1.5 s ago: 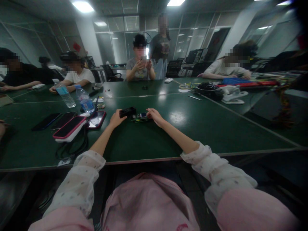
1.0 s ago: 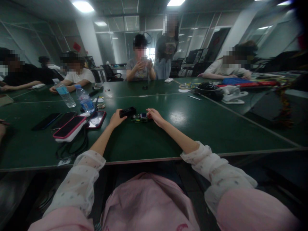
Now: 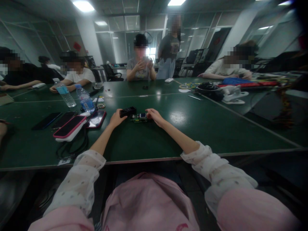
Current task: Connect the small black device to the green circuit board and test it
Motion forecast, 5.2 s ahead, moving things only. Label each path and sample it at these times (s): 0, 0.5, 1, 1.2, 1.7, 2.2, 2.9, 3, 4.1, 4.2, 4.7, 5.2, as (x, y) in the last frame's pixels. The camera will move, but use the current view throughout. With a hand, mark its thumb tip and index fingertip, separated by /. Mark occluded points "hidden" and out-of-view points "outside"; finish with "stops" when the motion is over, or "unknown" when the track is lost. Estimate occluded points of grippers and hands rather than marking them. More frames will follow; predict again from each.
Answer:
right hand: (148, 110)/(146, 111) (147, 110)/(146, 110) (145, 118)/(143, 112) (143, 119)/(142, 114) (143, 119)/(142, 116) (144, 118)/(143, 117) (143, 120)/(141, 116) (143, 120)/(141, 116) (145, 121)/(142, 115) (144, 120)/(142, 115) (144, 119)/(145, 114) (144, 117)/(144, 113)

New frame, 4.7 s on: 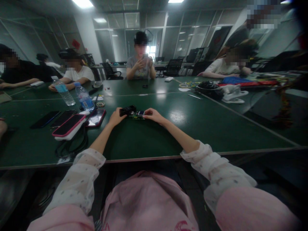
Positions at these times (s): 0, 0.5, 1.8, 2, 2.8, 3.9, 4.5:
small black device: (128, 111) (128, 111) (138, 111) (137, 111) (137, 116) stops
left hand: (126, 116)/(122, 109) (126, 116)/(122, 109) (135, 117)/(131, 109) (135, 117)/(130, 110) (135, 124)/(134, 111) (132, 119)/(132, 111) (133, 119)/(132, 111)
right hand: (144, 117)/(145, 113) (144, 116)/(144, 112) (149, 108)/(147, 107) (149, 107)/(146, 107) (146, 110)/(142, 109) (147, 111)/(146, 113) (146, 113)/(144, 114)

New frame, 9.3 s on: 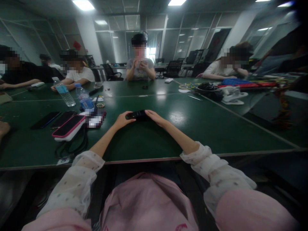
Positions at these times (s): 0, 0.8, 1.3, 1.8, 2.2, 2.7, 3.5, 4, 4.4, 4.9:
small black device: (138, 115) (126, 108) (128, 112) (129, 113) (129, 113) (129, 109) (131, 109) (130, 110) (126, 110) (127, 110)
left hand: (135, 120)/(133, 113) (126, 111)/(121, 108) (129, 116)/(124, 112) (129, 116)/(125, 111) (129, 115)/(125, 111) (128, 111)/(124, 108) (130, 112)/(126, 108) (130, 113)/(125, 109) (128, 112)/(121, 110) (128, 113)/(122, 111)

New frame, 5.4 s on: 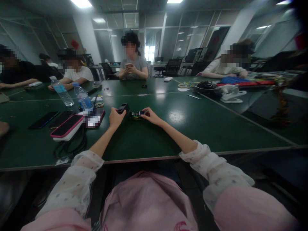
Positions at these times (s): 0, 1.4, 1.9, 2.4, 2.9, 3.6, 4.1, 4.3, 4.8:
small black device: (123, 109) (127, 111) stops
left hand: (125, 111)/(118, 110) (126, 111)/(123, 111) (127, 112)/(126, 112) (128, 112)/(126, 111) (128, 112)/(126, 111) (128, 112)/(126, 111) (126, 111)/(123, 114) (127, 111)/(124, 115) (129, 112)/(126, 117)

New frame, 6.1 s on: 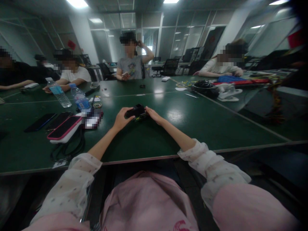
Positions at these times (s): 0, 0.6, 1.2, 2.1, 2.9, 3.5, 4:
right hand: (146, 106)/(141, 109) (147, 106)/(144, 110) (149, 104)/(148, 105) (138, 117)/(139, 110) (140, 117)/(140, 109) stops

